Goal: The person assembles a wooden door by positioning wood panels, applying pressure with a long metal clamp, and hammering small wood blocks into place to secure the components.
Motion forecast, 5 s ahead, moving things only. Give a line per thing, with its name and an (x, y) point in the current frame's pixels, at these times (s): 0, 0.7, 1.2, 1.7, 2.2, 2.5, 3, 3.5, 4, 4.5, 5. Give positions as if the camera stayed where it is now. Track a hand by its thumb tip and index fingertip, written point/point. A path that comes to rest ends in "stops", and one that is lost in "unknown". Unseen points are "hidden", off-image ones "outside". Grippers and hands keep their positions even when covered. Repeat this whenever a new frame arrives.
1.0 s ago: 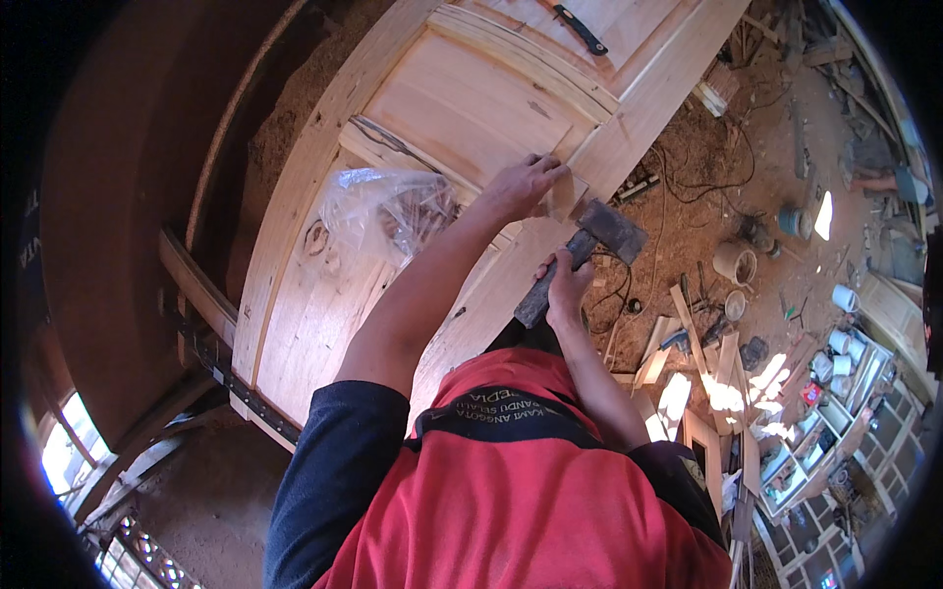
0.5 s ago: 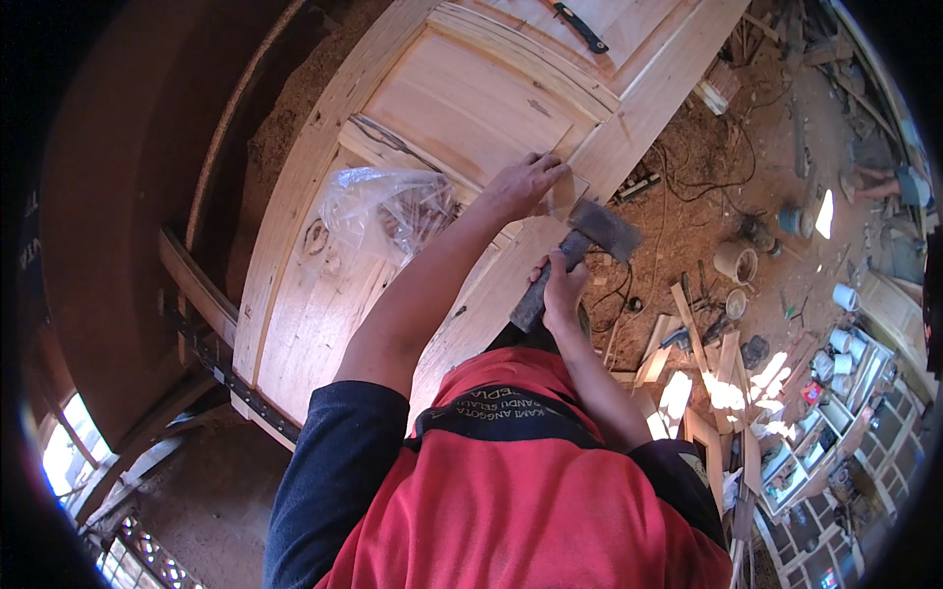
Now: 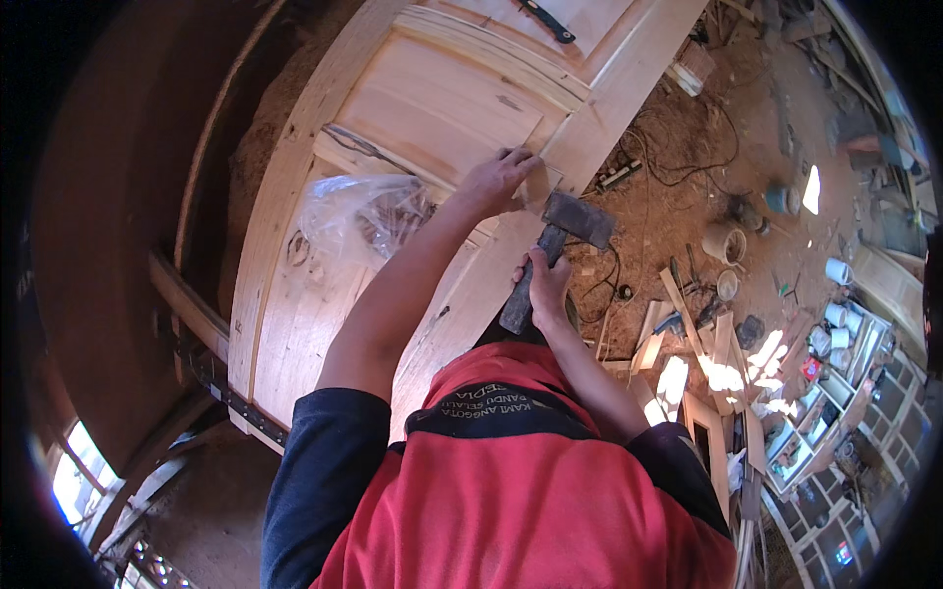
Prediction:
dark square-headed mallet: (557, 240) (638, 129) (609, 68) (626, 133) (584, 243) (563, 233) (554, 238) (659, 261) (681, 153) (640, 119) (626, 132)
small wood block: (535, 187) (544, 84) (538, 85) (552, 136) (533, 182) (535, 178) (531, 176) (545, 213) (607, 84) stops
left hand: (516, 206)/(540, 159) (563, 106)/(520, 78) (559, 108)/(513, 80) (557, 162)/(540, 123) (524, 199)/(548, 160) (519, 197)/(545, 158) (520, 197)/(543, 158) (540, 239)/(547, 187) (598, 87)/(621, 59) (597, 85)/(618, 54) unknown
right hand: (532, 247)/(532, 257) (622, 137)/(623, 141) (602, 79)/(602, 83) (612, 148)/(616, 148) (556, 248)/(569, 250) (533, 242)/(548, 241) (526, 247)/(543, 247) (639, 256)/(642, 260) (663, 160)/(670, 161) (616, 119)/(624, 123) (606, 129)/(616, 130)

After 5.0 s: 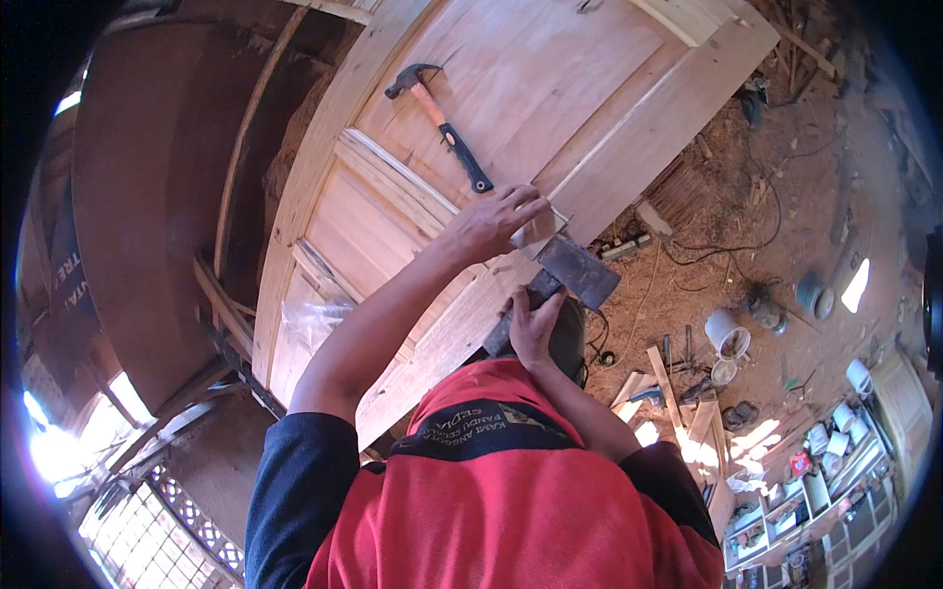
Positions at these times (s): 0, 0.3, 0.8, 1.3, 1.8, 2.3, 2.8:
dark square-headed mallet: (553, 284) (556, 284) (574, 284) (653, 254) (592, 207) (424, 267) (418, 292)
small wood block: (538, 227) (536, 227) (534, 232) (440, 230) (418, 326) (415, 355) (429, 355)
right hand: (520, 288)/(550, 274) (521, 291)/(550, 275) (547, 289)/(565, 282) (625, 259)/(639, 255) (570, 226)/(583, 223) (427, 286)/(434, 279) (439, 332)/(444, 318)

